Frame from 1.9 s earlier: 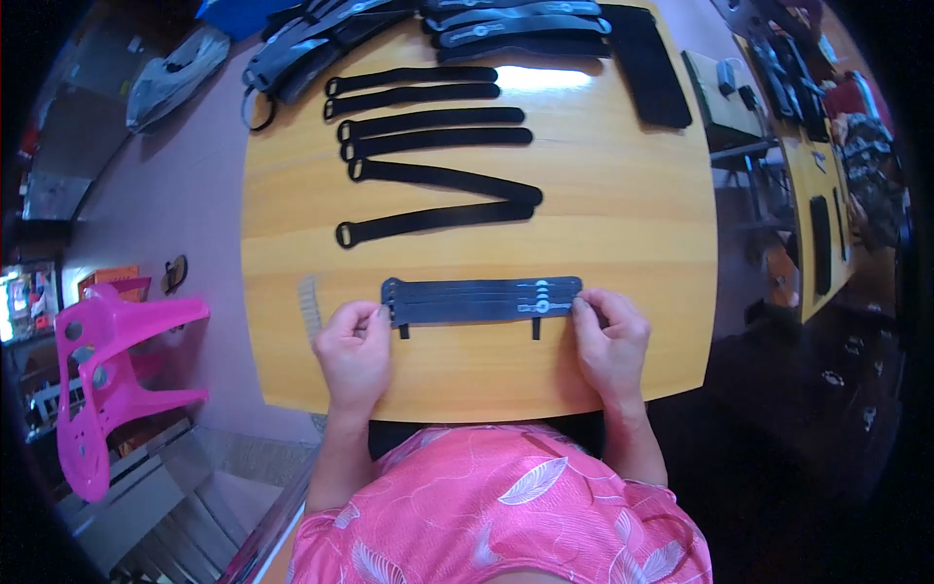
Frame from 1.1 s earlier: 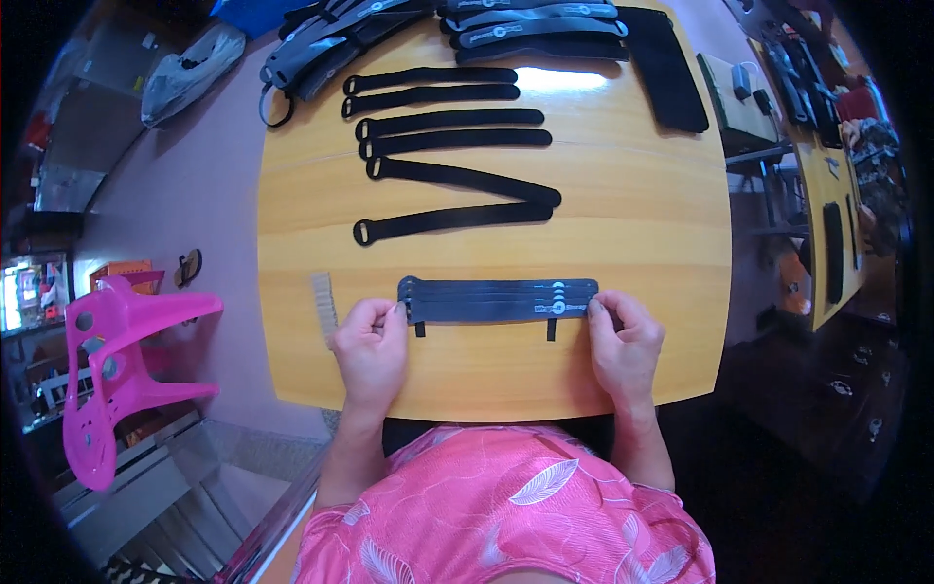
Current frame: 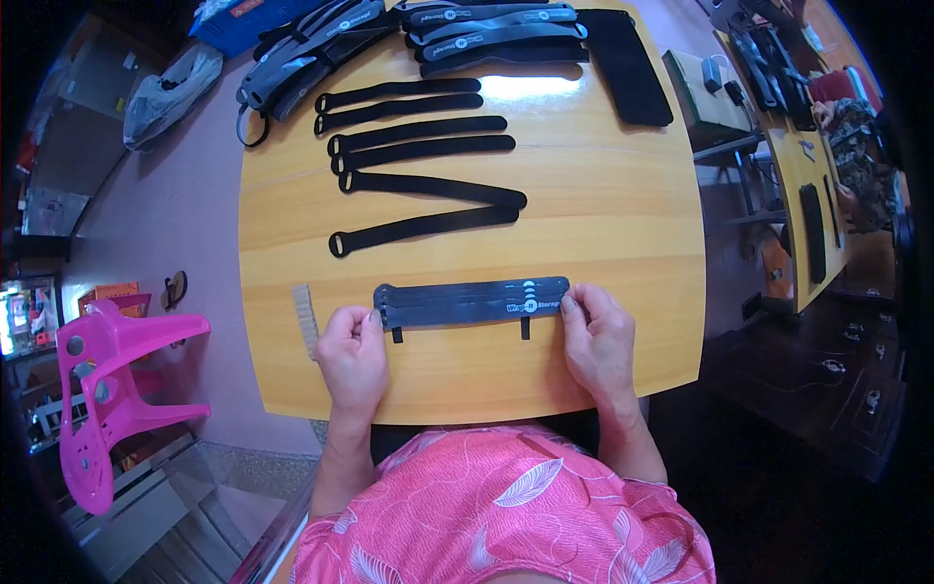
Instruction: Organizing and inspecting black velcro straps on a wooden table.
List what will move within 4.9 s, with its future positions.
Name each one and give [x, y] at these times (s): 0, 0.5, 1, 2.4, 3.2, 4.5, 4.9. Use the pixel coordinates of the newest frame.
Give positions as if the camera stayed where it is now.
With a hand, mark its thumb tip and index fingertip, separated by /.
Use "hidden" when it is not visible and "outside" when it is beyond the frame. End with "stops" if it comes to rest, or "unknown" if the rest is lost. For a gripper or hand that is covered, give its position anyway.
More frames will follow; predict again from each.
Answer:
black velcro strap with logo: [471, 312] [471, 312] [472, 313] [530, 320] outside [493, 356] [477, 322]
left hand: [372, 316]/[374, 321] [372, 315]/[373, 322] [372, 317]/[374, 323] [465, 326]/[490, 294] [413, 362]/[470, 308] [394, 367]/[401, 369] [377, 329]/[385, 325]
right hand: [569, 302]/[572, 301] [568, 301]/[572, 300] [572, 300]/[574, 298] [554, 342]/[551, 332] outside [604, 332]/[599, 337] [582, 309]/[578, 315]

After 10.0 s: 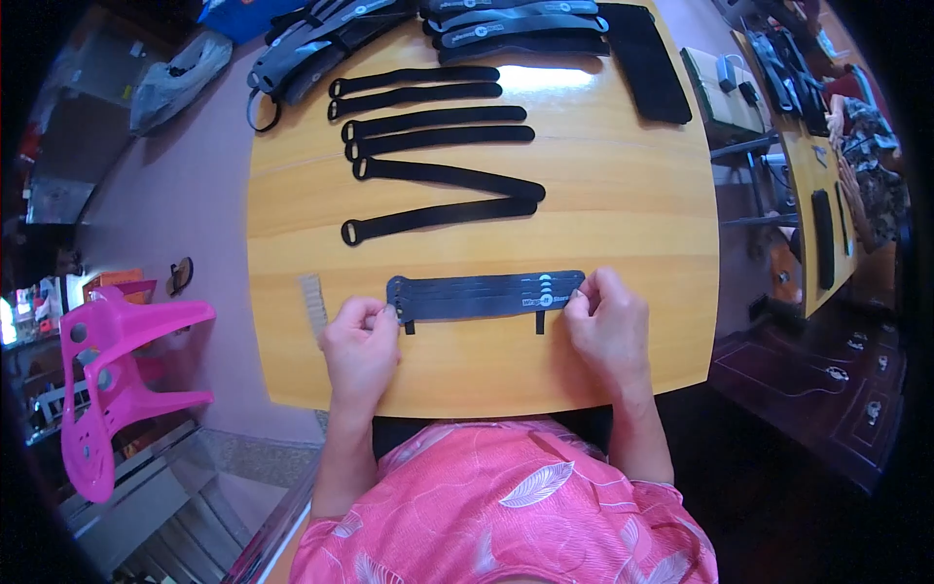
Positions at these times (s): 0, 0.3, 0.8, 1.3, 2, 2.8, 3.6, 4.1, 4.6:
black velcro strap with logo: [439, 215] [439, 215] [439, 215] [439, 215] [439, 215] [435, 216] [660, 313] [651, 275] [483, 380]
left hand: [388, 310]/[388, 318] [388, 306]/[378, 319] [448, 340]/[433, 287] [457, 353]/[441, 294] [453, 346]/[441, 295] [411, 195]/[423, 177] [420, 203]/[433, 180] [429, 217]/[435, 186] [425, 377]/[432, 348]
right hand: [583, 295]/[589, 298] [585, 291]/[596, 285] [460, 341]/[447, 297] [537, 339]/[567, 283] [502, 347]/[521, 291] [474, 234]/[465, 214] [642, 278]/[636, 273] [668, 327]/[663, 309] [552, 385]/[539, 368]

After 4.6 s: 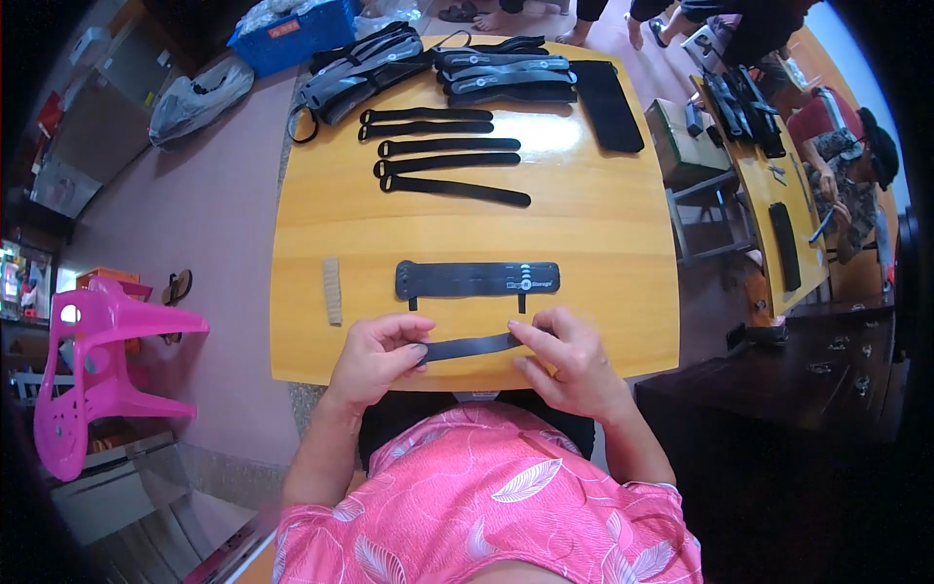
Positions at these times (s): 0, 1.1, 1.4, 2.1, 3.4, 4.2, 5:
black velcro strap with logo: [474, 346] [484, 316] [480, 305] stops
left hand: [423, 349]/[430, 325] [399, 313]/[401, 310] [394, 304]/[399, 304] [397, 305]/[395, 304] unknown
right hand: [533, 348]/[521, 328] [566, 315]/[563, 312] [563, 301]/[560, 300] stops

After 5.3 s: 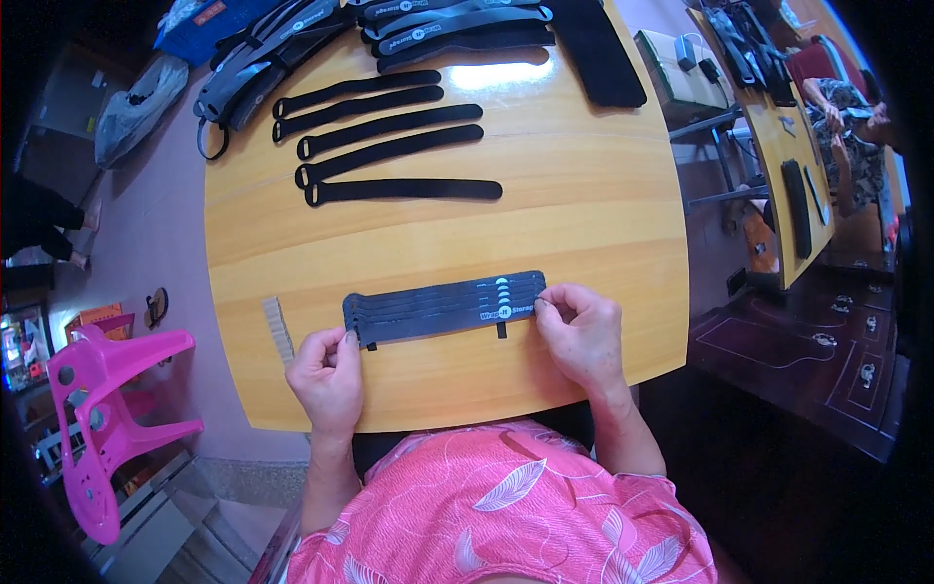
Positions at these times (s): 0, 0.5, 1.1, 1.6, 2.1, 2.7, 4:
left hand: [349, 338]/[347, 336] [350, 336]/[348, 337] [352, 333]/[351, 333] [353, 331]/[351, 332] [351, 331]/[349, 332] [353, 339]/[337, 330] [384, 343]/[354, 282]
right hand: [544, 305]/[544, 304] [543, 306]/[544, 306] [544, 304]/[547, 306] [545, 302]/[547, 304] [545, 299]/[547, 301] [545, 309]/[561, 291] [515, 330]/[517, 277]

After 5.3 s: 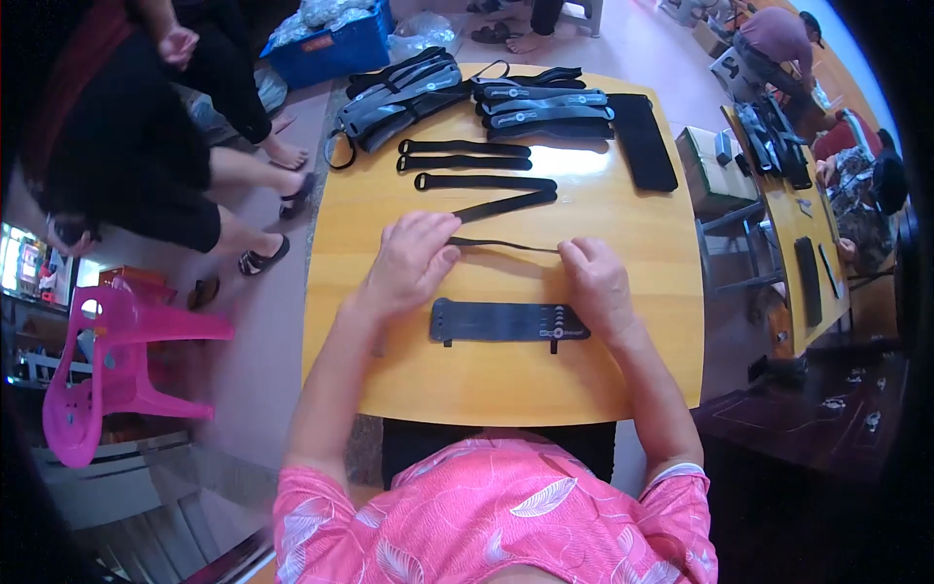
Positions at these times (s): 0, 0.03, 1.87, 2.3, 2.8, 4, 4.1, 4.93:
black velcro strap with logo: [493, 244] [495, 244] [514, 355] [510, 344] stops
left hand: [454, 255]/[453, 226] [456, 250]/[455, 225] [436, 353]/[437, 348] [431, 341]/[430, 337] [431, 341]/[427, 339] stops
right hand: [575, 264]/[568, 251] [573, 266]/[568, 255] [594, 354]/[592, 348] [591, 343]/[592, 336] stops

